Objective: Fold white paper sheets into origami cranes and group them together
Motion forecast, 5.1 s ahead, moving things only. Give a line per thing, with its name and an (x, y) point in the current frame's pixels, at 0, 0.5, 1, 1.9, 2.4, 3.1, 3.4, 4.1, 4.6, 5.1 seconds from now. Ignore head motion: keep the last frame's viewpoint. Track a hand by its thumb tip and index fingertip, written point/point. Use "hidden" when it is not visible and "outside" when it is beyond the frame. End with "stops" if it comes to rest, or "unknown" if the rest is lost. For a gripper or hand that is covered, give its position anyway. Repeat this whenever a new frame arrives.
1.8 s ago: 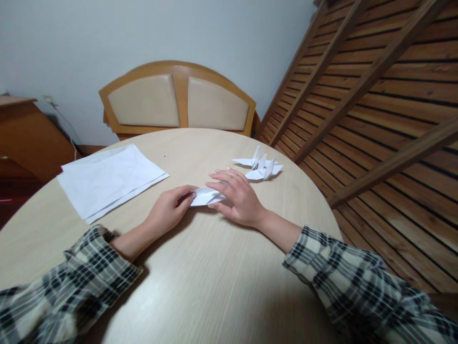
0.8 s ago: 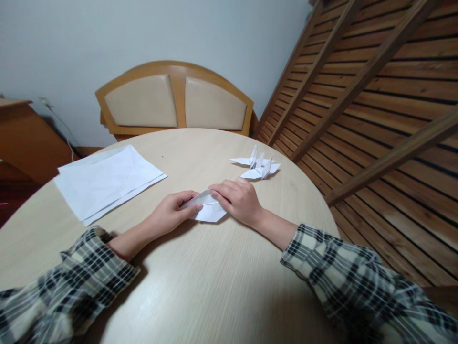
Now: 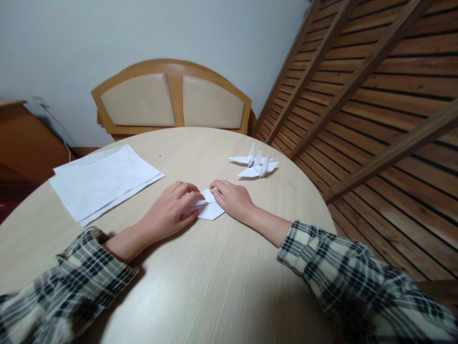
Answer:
left hand: (199, 210)/(203, 201) (207, 218)/(202, 208) (204, 214)/(198, 207) (203, 212)/(198, 207) (203, 212)/(198, 207) (203, 212)/(199, 207) (203, 212)/(198, 207) (201, 208)/(197, 208) (197, 206)/(198, 207) (197, 207)/(198, 207)
right hand: (213, 190)/(211, 191) (212, 191)/(208, 189) (218, 205)/(202, 198) (216, 208)/(206, 205) (216, 208)/(206, 205) (216, 208)/(206, 205) (216, 208)/(206, 205) (210, 207)/(207, 205) (213, 201)/(209, 202) (214, 201)/(209, 203)

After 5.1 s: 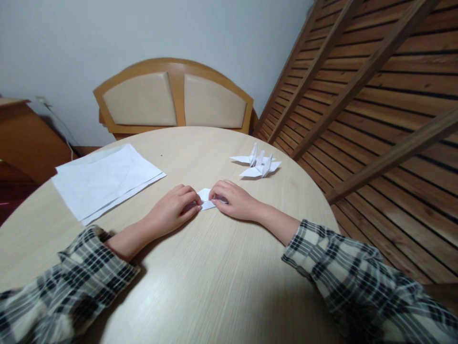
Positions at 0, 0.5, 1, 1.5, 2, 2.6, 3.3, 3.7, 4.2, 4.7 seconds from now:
left hand: (200, 207)/(200, 207) (199, 207)/(200, 206) (200, 206)/(200, 207) (199, 207)/(200, 207) (200, 206)/(200, 207) (199, 207)/(201, 207) (200, 206)/(202, 191) (200, 206)/(202, 189) (200, 206)/(203, 190) (200, 205)/(206, 196)
right hand: (216, 201)/(211, 202) (212, 204)/(210, 203) (212, 204)/(209, 204) (212, 204)/(208, 204) (212, 204)/(208, 204) (212, 204)/(208, 204) (209, 205)/(206, 183) (210, 202)/(206, 188) (213, 200)/(204, 187) (213, 199)/(201, 196)

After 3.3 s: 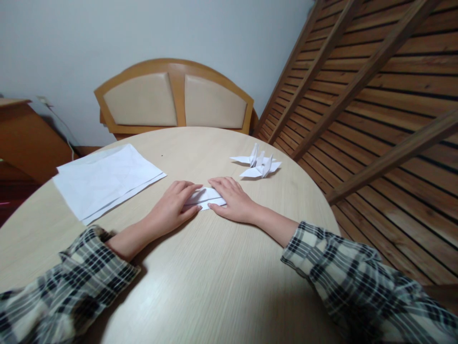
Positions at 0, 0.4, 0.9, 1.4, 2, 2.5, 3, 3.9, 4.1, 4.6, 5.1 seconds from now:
left hand: (200, 206)/(202, 191) (201, 206)/(203, 189) (200, 207)/(203, 190) (200, 205)/(207, 196) (193, 200)/(201, 194) (193, 198)/(196, 193) (194, 196)/(195, 185) (197, 205)/(202, 195) (197, 203)/(199, 200) (198, 201)/(197, 203) (198, 199)/(196, 201)
right hand: (210, 205)/(206, 184) (210, 202)/(206, 188) (213, 200)/(204, 187) (213, 199)/(201, 197) (208, 209)/(201, 197) (210, 205)/(204, 196) (213, 200)/(204, 191) (212, 199)/(200, 192) (213, 201)/(201, 197) (210, 199)/(205, 202) (207, 196)/(205, 197)

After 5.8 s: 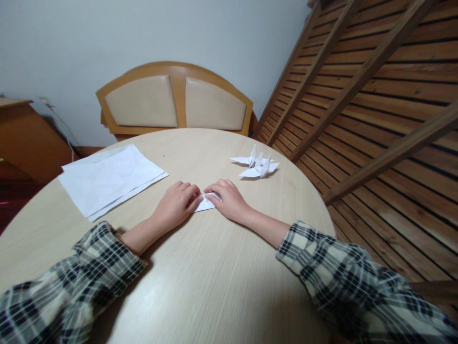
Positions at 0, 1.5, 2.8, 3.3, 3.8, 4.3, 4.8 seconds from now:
partly folded white paper crane: (204, 203) (203, 195) (199, 187) (200, 198) (200, 197) (196, 198) (194, 200)
left hand: (202, 197)/(198, 198) (200, 194)/(201, 197) (203, 196)/(202, 193) (204, 194)/(208, 201) (204, 195)/(207, 198) (198, 192)/(200, 199) (197, 192)/(200, 199)
right hand: (206, 195)/(205, 194) (209, 192)/(202, 190) (211, 183)/(221, 176) (205, 190)/(209, 200) (210, 187)/(212, 191) (210, 198)/(204, 194) (209, 197)/(205, 194)

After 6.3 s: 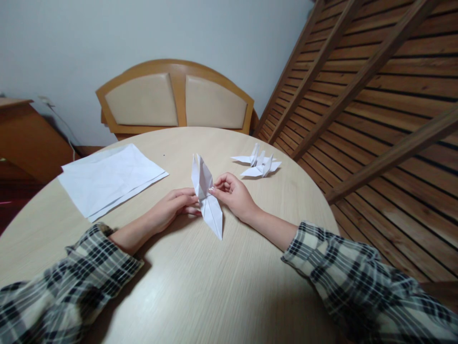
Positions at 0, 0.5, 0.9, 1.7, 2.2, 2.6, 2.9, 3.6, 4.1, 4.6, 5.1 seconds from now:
partly folded white paper crane: (206, 196) (205, 199) (203, 198) (197, 196) (200, 184) (202, 182) (203, 182) (205, 194) (210, 204) (210, 214) (213, 213)
left hand: (202, 198)/(208, 199) (203, 191)/(200, 206) (202, 191)/(192, 195) (199, 189)/(200, 194) (199, 193)/(203, 193) (200, 189)/(204, 194) (203, 193)/(202, 196) (203, 193)/(200, 207) (204, 199)/(199, 213) (202, 196)/(203, 193) (203, 198)/(202, 192)
right hand: (208, 191)/(216, 187) (207, 194)/(215, 186) (205, 194)/(212, 197) (210, 199)/(197, 196) (209, 196)/(208, 197) (208, 192)/(214, 193) (208, 194)/(215, 185) (207, 191)/(213, 197) (204, 195)/(208, 197) (200, 206)/(205, 208) (203, 200)/(204, 207)

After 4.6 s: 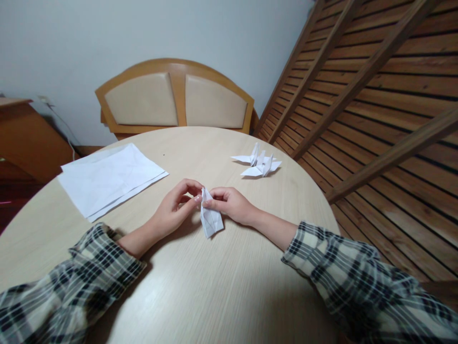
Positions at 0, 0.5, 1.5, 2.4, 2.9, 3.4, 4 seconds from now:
partly folded white paper crane: (210, 214) (213, 213) (218, 213) (218, 211) (212, 208) (211, 206) (214, 200)
right hand: (200, 206)/(205, 208) (202, 200)/(204, 206) (204, 194)/(206, 207) (205, 192)/(210, 205) (202, 194)/(207, 201) (203, 195)/(205, 199) (206, 189)/(206, 191)

